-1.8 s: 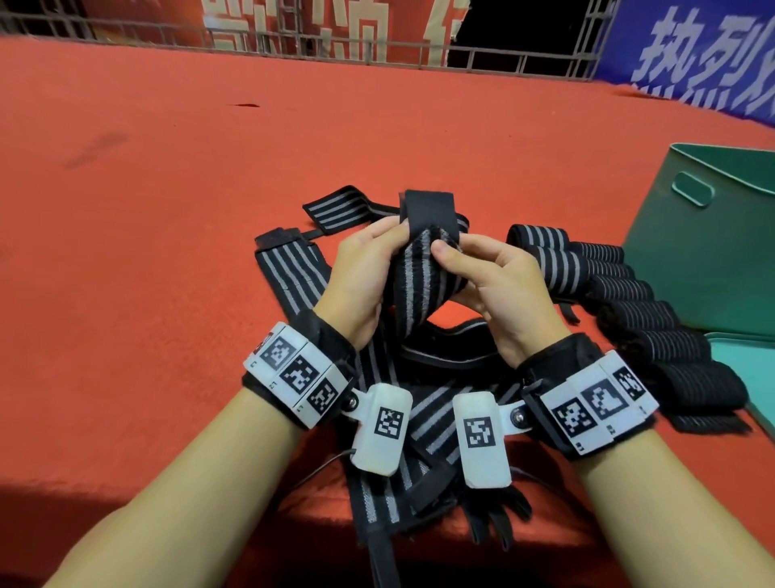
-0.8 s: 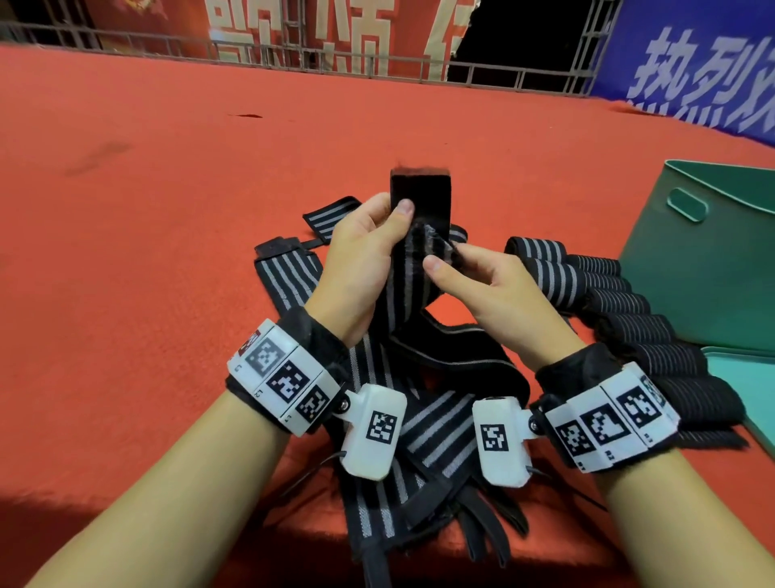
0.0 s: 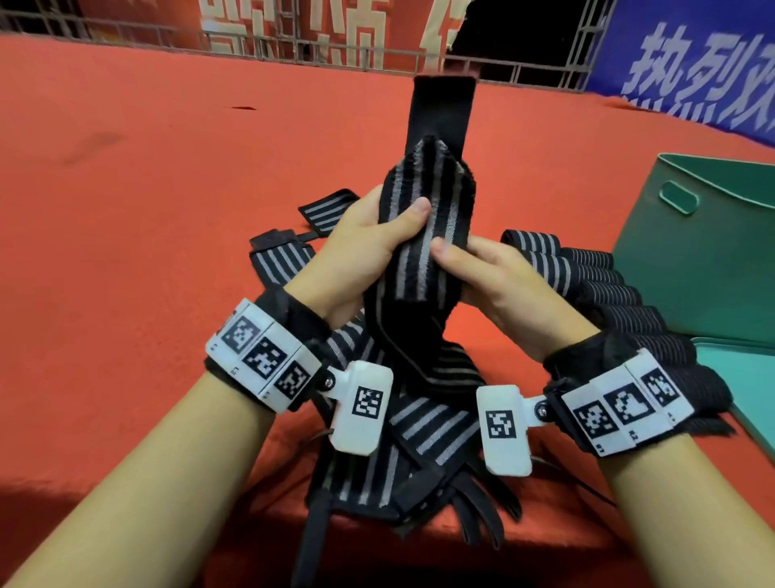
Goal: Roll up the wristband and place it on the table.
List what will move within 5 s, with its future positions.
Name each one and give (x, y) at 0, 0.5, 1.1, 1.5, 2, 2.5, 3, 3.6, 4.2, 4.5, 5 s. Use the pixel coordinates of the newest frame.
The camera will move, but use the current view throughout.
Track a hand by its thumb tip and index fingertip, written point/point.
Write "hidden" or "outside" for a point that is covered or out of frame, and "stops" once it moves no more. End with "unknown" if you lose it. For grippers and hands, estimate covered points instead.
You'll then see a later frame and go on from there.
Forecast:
black wristband with grey stripes: (424, 242) (424, 286) (443, 326) (442, 321) (440, 314) (424, 311) (428, 304) (434, 268) (427, 273) (426, 276) (424, 286)
left hand: (421, 208)/(422, 205) (416, 242)/(418, 235) (448, 287)/(452, 281) (446, 280)/(455, 276) (438, 257)/(456, 266) (428, 270)/(439, 241) (437, 246)/(435, 238) (425, 245)/(424, 209) (424, 261)/(429, 227) (425, 264)/(427, 228) (436, 248)/(442, 253)
right hand: (434, 251)/(414, 244) (448, 242)/(442, 244) (453, 263)/(442, 250) (459, 264)/(449, 243) (460, 265)/(448, 251) (452, 270)/(446, 241) (457, 271)/(455, 235) (435, 254)/(436, 232) (458, 227)/(432, 234) (460, 231)/(434, 235) (440, 263)/(449, 231)

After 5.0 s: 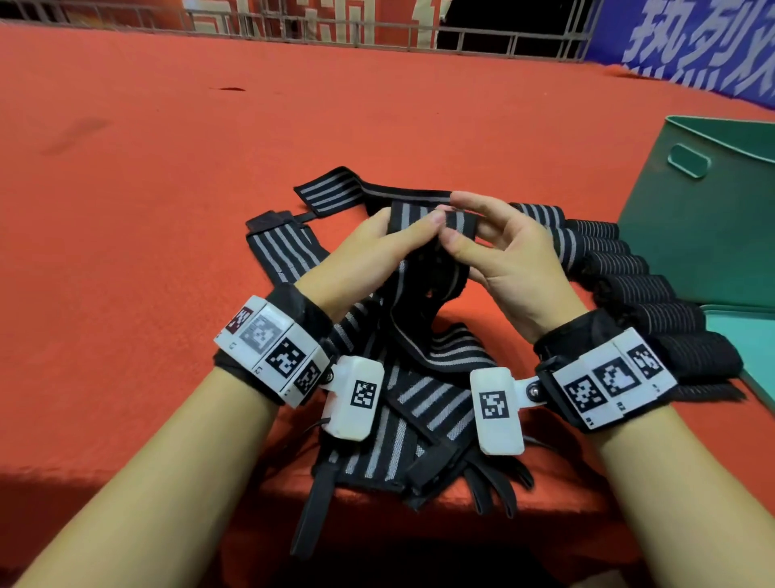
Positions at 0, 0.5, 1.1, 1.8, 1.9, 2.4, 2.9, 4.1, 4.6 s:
black wristband with grey stripes: (429, 261) (437, 243) (442, 247) (431, 241) (434, 241) (437, 243) (445, 238) (435, 263) (433, 262)
left hand: (440, 219)/(446, 226) (435, 222)/(425, 209) (447, 224)/(438, 226) (421, 228)/(397, 162) (425, 216)/(397, 161) (420, 240)/(424, 204) (411, 252)/(425, 231) (424, 208)/(407, 193) (431, 215)/(425, 225)
right hand: (444, 236)/(452, 202) (445, 231)/(453, 205) (449, 254)/(463, 211) (440, 220)/(434, 215) (441, 218)/(438, 216) (448, 247)/(444, 210) (457, 239)/(468, 197) (455, 219)/(440, 215) (451, 271)/(446, 205)

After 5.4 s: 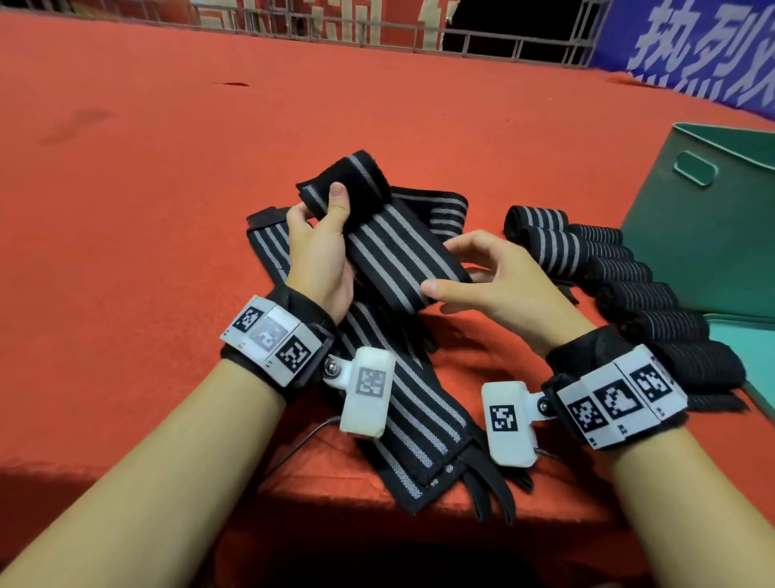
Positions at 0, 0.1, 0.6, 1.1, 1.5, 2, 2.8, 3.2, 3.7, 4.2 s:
black wristband with grey stripes: (375, 224) (368, 228) (379, 223) (450, 254) (435, 257) (447, 260) (460, 246) (581, 233) (608, 282) (597, 276)
black wristband with grey stripes: (430, 211) (430, 211) (430, 211) (430, 211) (430, 211) (430, 211) (430, 211) (430, 211) (430, 211) (482, 189)
left hand: (342, 186)/(327, 201) (330, 188)/(314, 203) (358, 190)/(351, 191) (450, 247)/(437, 197) (439, 240)/(418, 211) (422, 204)/(459, 231) (450, 245)/(446, 218) (532, 236)/(527, 244) (564, 268)/(543, 292) (481, 171)/(463, 192)
right hand: (428, 286)/(436, 263) (431, 282)/(433, 280) (437, 262)/(451, 254) (473, 211)/(455, 207) (457, 238)/(454, 211) (450, 252)/(461, 220) (478, 244)/(462, 237) (565, 246)/(565, 235) (575, 282)/(577, 285) (553, 273)/(564, 270)

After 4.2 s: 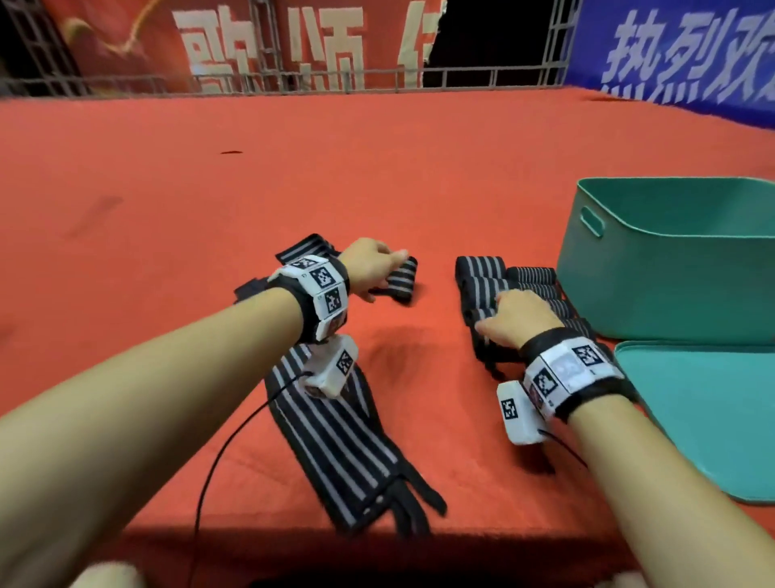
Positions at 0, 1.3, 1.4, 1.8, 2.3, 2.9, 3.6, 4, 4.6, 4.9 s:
black wristband with grey stripes: (390, 276) (364, 386) (352, 384) (366, 393) (350, 236) (260, 193) (296, 150) (267, 185) (216, 177) (216, 222)
black wristband with grey stripes: hidden (284, 306) (283, 309) (314, 307) (323, 269) (323, 254) (282, 173) (291, 189) hidden hidden
left hand: (404, 249)/(396, 263) (272, 278)/(274, 279) (272, 272)/(273, 274) (306, 263)/(310, 257) (314, 202)/(320, 176) (311, 144)/(324, 107) (259, 39)/outside (278, 51)/outside (316, 92)/(333, 97) (302, 124)/(336, 135)
right hand: (475, 323)/(488, 318) (332, 336)/(371, 360) (332, 317)/(367, 335) (410, 376)/(441, 371) (417, 187)/(416, 179) (366, 131)/(340, 114) outside outside (324, 76)/(328, 83) (331, 133)/(334, 138)

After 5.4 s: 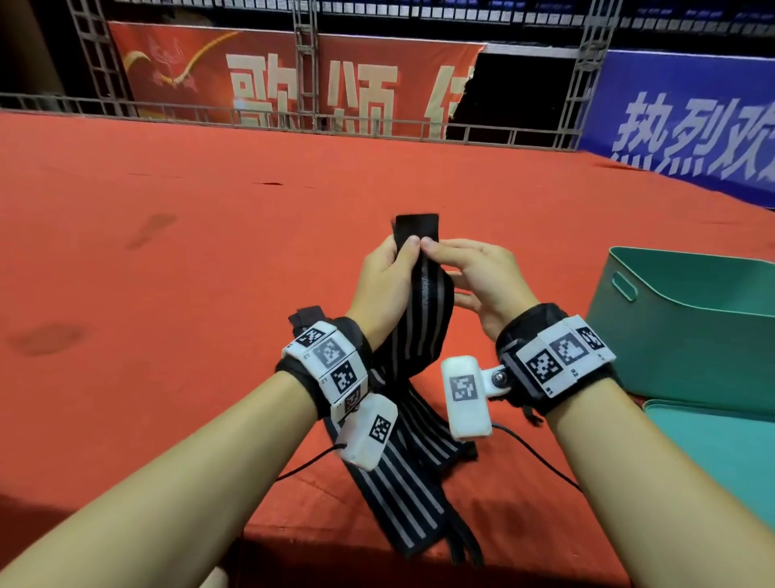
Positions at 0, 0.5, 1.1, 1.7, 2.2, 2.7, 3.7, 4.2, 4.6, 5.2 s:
black wristband with grey stripes: (421, 321) (419, 331) (419, 389) (414, 416) (420, 408) (416, 411) (418, 392) (421, 393) (416, 398) (431, 371)
left hand: (414, 241)/(429, 249) (418, 257)/(440, 261) (425, 343)/(437, 341) (418, 357)/(431, 378) (422, 354)/(435, 358) (429, 354)/(434, 367) (422, 369)/(418, 366) (438, 347)/(441, 375) (426, 364)/(427, 377) (446, 358)/(428, 365)
right hand: (423, 245)/(421, 248) (430, 260)/(430, 258) (428, 336)/(427, 324) (426, 382)/(419, 368) (434, 372)/(431, 363) (435, 384)/(435, 369) (432, 376)/(438, 357) (432, 385)/(436, 365) (444, 375)/(434, 365) (442, 381)/(447, 355)

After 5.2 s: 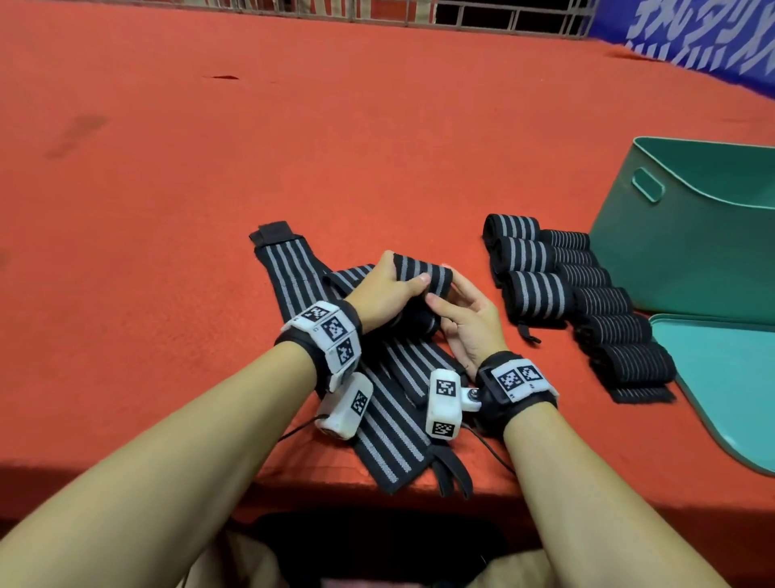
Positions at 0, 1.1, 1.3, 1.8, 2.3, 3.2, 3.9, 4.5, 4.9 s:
black wristband with grey stripes: (418, 291) (418, 289) (412, 297) (410, 282) (417, 296) (423, 294) (427, 283) (423, 288) (415, 273)
left hand: (435, 275)/(414, 284) (419, 290)/(415, 271) (420, 257)/(425, 284) (410, 272)/(416, 241) (419, 288)/(413, 274) (433, 253)/(427, 272) (433, 275)/(433, 254) (426, 282)/(416, 277) (415, 277)/(403, 244)
right hand: (431, 301)/(436, 272) (426, 300)/(432, 274) (425, 305)/(429, 278) (448, 269)/(424, 276) (435, 278)/(418, 273) (428, 296)/(435, 270) (446, 273)/(429, 270) (429, 302)/(444, 266) (428, 290)/(425, 269)

